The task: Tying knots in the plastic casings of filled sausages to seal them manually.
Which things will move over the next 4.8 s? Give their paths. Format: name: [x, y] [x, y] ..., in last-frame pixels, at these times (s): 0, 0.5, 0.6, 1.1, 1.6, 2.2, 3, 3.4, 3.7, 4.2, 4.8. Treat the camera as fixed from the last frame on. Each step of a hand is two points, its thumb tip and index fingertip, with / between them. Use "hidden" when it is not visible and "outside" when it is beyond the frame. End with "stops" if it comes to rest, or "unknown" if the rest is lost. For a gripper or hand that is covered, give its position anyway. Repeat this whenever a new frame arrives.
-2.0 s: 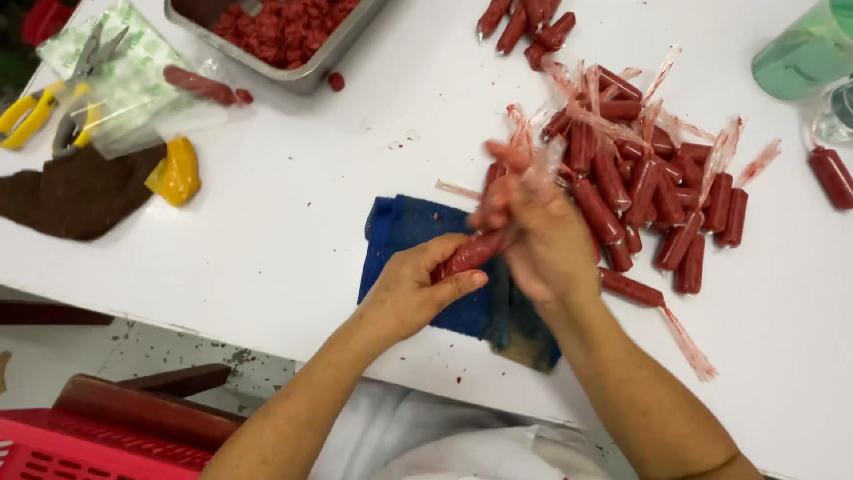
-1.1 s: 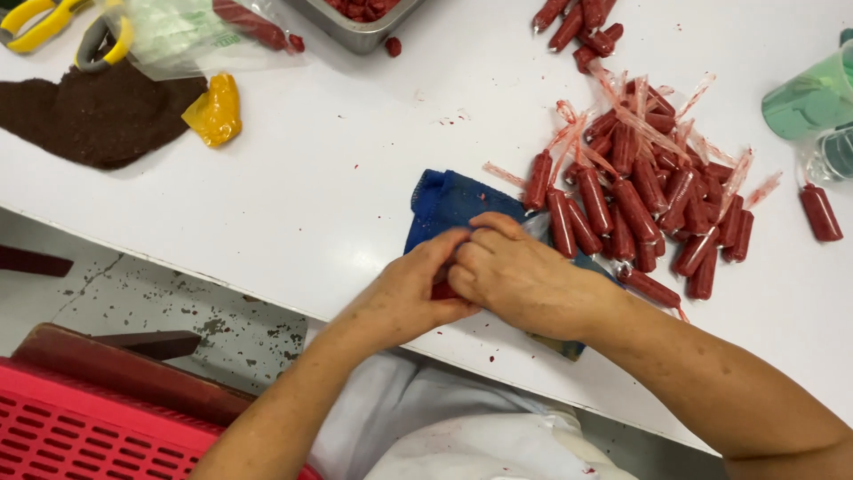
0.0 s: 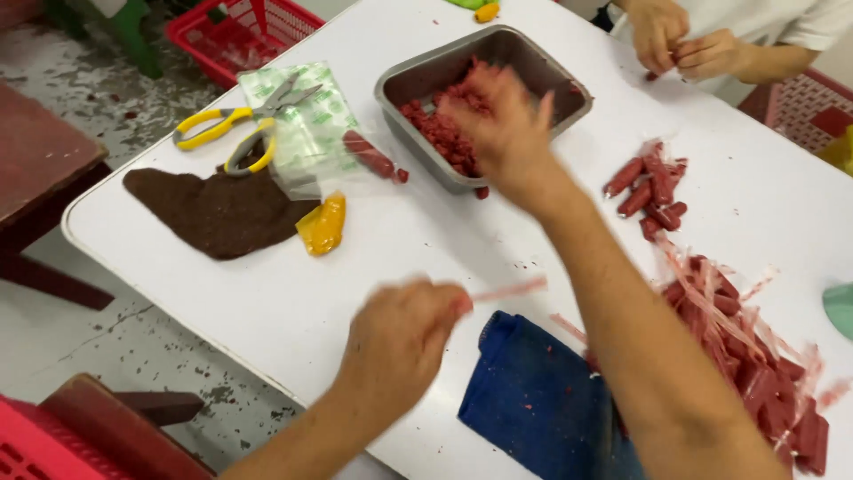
red sausage in plastic casing: [517, 396] [543, 377] [541, 389] [536, 436] [543, 421] [552, 425] [565, 431] [704, 390] stops
red sausage in plastic casing: [624, 176] [624, 176] [624, 176] [624, 176] [624, 176] [624, 176] [624, 176] [624, 176] [624, 171] [602, 202] [603, 428]
left hand: [462, 308]/[464, 313] [553, 338]/[561, 339] [553, 415]/[556, 416] outside outside outside/[562, 465] [569, 379]/[588, 389] [603, 198]/[605, 185] [616, 182]/[602, 181] [601, 227]/[581, 200] [577, 442]/[562, 427]
right hand: [466, 122]/[456, 106] [554, 340]/[527, 317] [570, 386]/[553, 399] outside [584, 466]/[579, 468] [573, 449]/[569, 432] [603, 443]/[581, 429] [720, 410]/[764, 365] [685, 446]/[666, 425] outside/[631, 461] [741, 366]/[729, 324]

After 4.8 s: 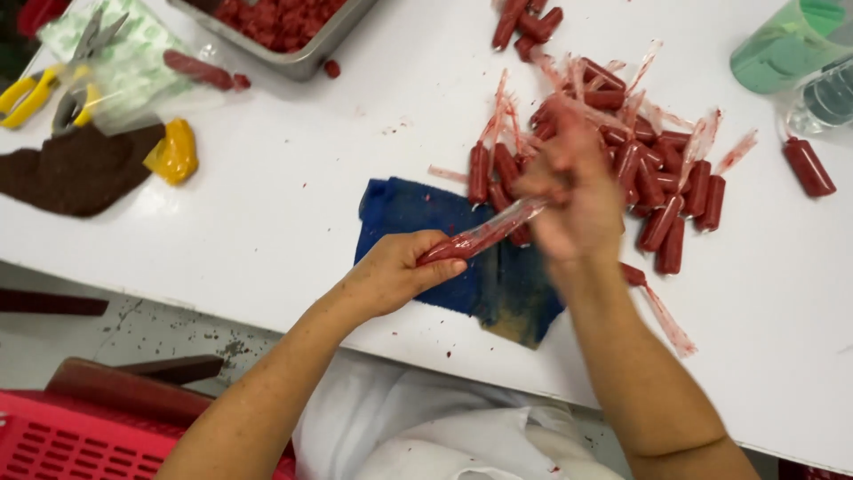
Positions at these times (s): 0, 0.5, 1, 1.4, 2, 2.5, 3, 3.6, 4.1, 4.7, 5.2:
red sausage in plastic casing: [469, 243] [430, 275] [407, 282] [370, 255] [355, 219] [342, 186] [417, 264] [431, 247] [438, 257] [446, 270] [546, 189]
left hand: [460, 265]/[455, 260] [447, 286]/[437, 297] [410, 297]/[414, 279] [377, 255]/[378, 181] [286, 196]/[302, 199] [300, 143]/[314, 164] [417, 340]/[426, 355] [452, 274]/[455, 286] [461, 280]/[434, 270] [450, 246]/[459, 261] [482, 207]/[482, 161]
right hand: [565, 137]/[556, 101] [445, 283]/[448, 259] [414, 257]/[424, 253] [385, 247]/[389, 246] outside [352, 173]/[347, 194] [415, 319]/[406, 324] [450, 254]/[443, 260] [458, 274]/[437, 272] [440, 255]/[441, 257] [546, 72]/[550, 75]

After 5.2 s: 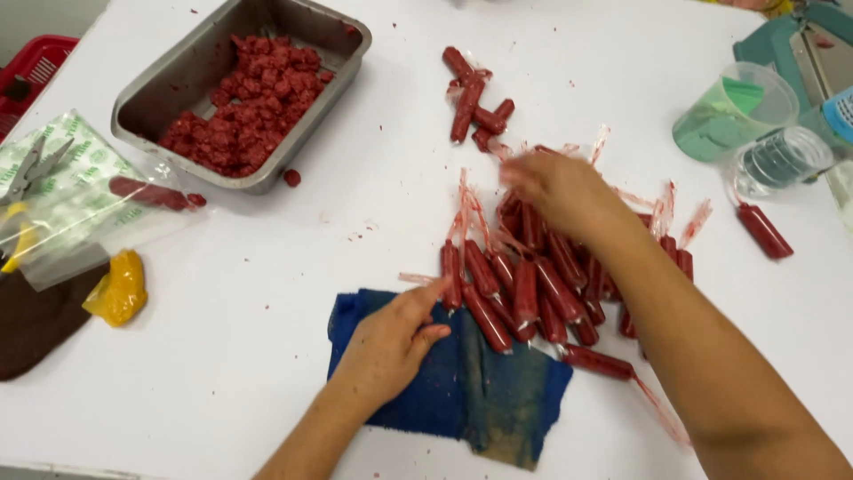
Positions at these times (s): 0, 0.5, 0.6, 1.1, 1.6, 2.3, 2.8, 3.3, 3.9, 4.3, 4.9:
red sausage in plastic casing: [467, 107] [482, 107] [466, 124] [416, 366] [355, 397] [309, 419] [296, 375] [281, 327] [375, 395] [379, 466] [399, 412]
left hand: [450, 326]/[445, 277] [411, 300]/[414, 275] [388, 276]/[376, 242] [422, 378]/[419, 387] [376, 421]/[346, 416] [301, 427]/[310, 340] [219, 420]/[245, 422] [189, 334]/[216, 350] outside [420, 463]/[429, 475] [411, 453]/[389, 403]
right hand: [499, 182]/[503, 180] [477, 96]/[490, 51] [466, 111]/[469, 83] [448, 383]/[419, 329] [391, 378]/[373, 388] [328, 391]/[292, 398] [308, 28]/outside [292, 322]/[267, 340] outside [409, 452]/[409, 449] [404, 424]/[389, 429]

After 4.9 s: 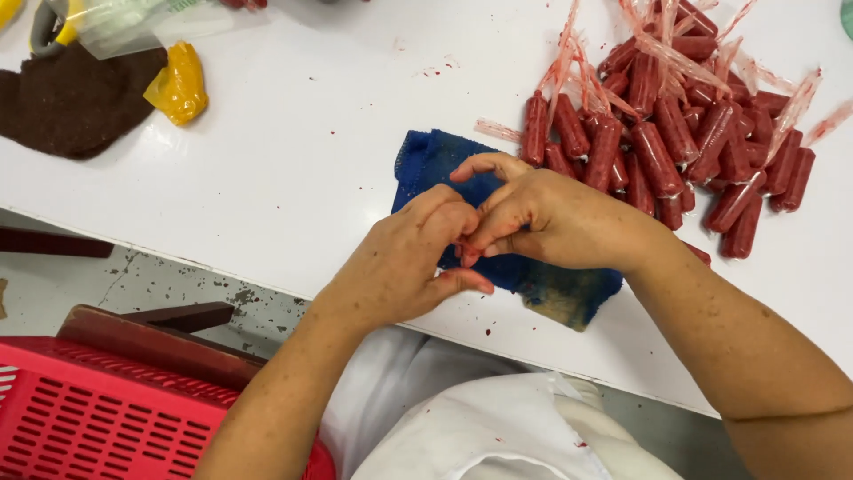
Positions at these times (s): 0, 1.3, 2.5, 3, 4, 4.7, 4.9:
red sausage in plastic casing: [467, 251] [635, 132] stops
red sausage in plastic casing: outside outside [475, 219] [441, 229] hidden hidden hidden
left hand: [490, 277]/[467, 232] [491, 166]/[505, 136] [524, 239]/[496, 255] [468, 248]/[443, 214] [306, 196]/[331, 197] [313, 165]/[339, 193] [308, 299]/[346, 268]
right hand: [477, 256]/[462, 259] outside [531, 235]/[476, 181] [468, 206]/[455, 216] outside [419, 179]/[409, 203] [451, 228]/[447, 237]

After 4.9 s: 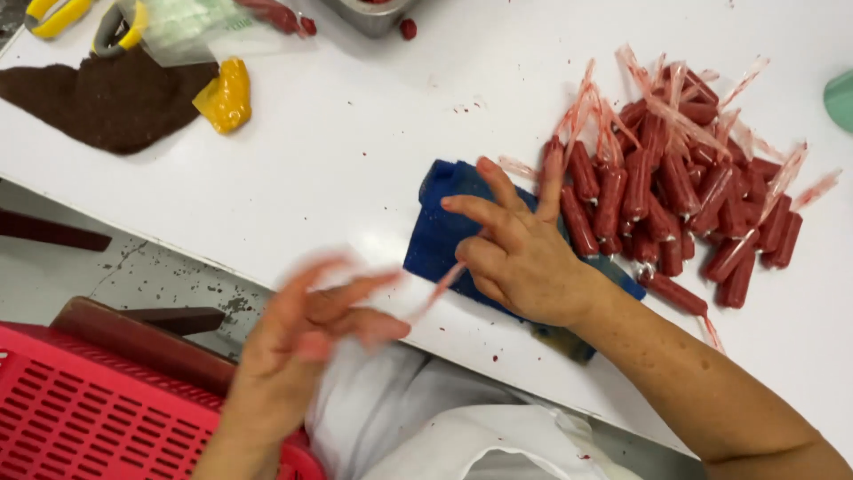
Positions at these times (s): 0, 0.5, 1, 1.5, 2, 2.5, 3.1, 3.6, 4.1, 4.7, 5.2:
red sausage in plastic casing: hidden [479, 280] [507, 409] [476, 245] [499, 289] [499, 262] hidden hidden hidden hidden hidden
pile of tied red sausages: [666, 184] [666, 184] [666, 184] [666, 184] [666, 184] [666, 184] [666, 184] [666, 184] [666, 184] [683, 187] [748, 212]
small lump of red meat: [408, 28] [408, 28] [408, 28] [408, 28] [408, 28] [408, 28] [408, 28] outside outside hidden hidden
left hand: [338, 309]/[371, 284] [441, 382]/[450, 375] [430, 382]/[441, 387] [491, 278]/[500, 275] [522, 311]/[498, 279] [489, 264]/[491, 258] [420, 94]/[431, 62] [410, 59]/[403, 36] outside [685, 71]/[655, 45] [787, 125]/[768, 100]
right hand: [466, 255]/[462, 264] [479, 348]/[475, 344] [509, 406]/[509, 421] [496, 266]/[498, 266] [510, 296]/[493, 289] [477, 268]/[498, 244] [681, 198]/[712, 152] [598, 277]/[582, 257] [591, 299]/[562, 283] [644, 287]/[659, 246] [738, 289]/[755, 251]

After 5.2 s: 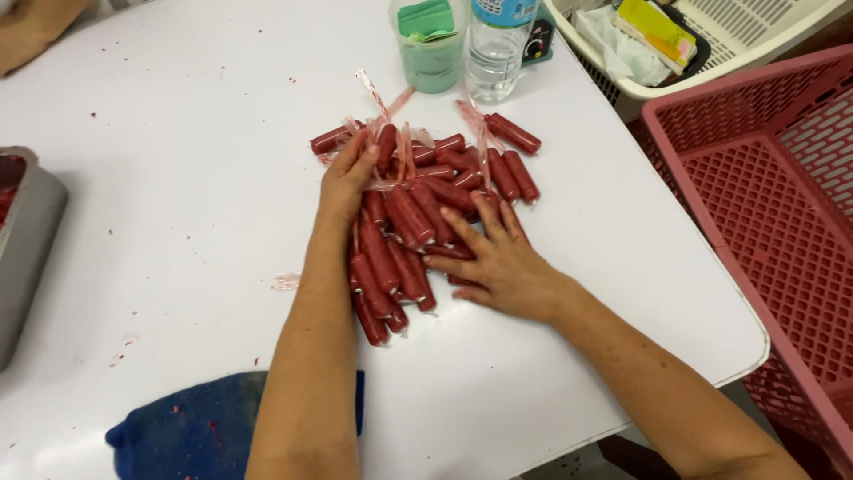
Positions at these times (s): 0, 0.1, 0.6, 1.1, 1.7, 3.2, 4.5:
pile of tied red sausages: [420, 220] [431, 208] [465, 198] [467, 190] [424, 227] stops
red sausage in plastic casing: [513, 133] [513, 133] [521, 116] [525, 122] hidden hidden hidden
stained blue cloth: [233, 433] [233, 433] [233, 433] [233, 433] [233, 433] outside [268, 453]
left hand: [378, 146]/[365, 130] [397, 140]/[382, 124] [306, 180]/[293, 166] [425, 263]/[392, 227] [216, 365]/[165, 341] outside [152, 428]/[112, 403]
right hand: [453, 291]/[428, 261] [483, 262]/[467, 217] [543, 137]/[539, 115] [540, 147]/[541, 121] [375, 295]/[363, 263] outside/[363, 401] [358, 284]/[359, 271]

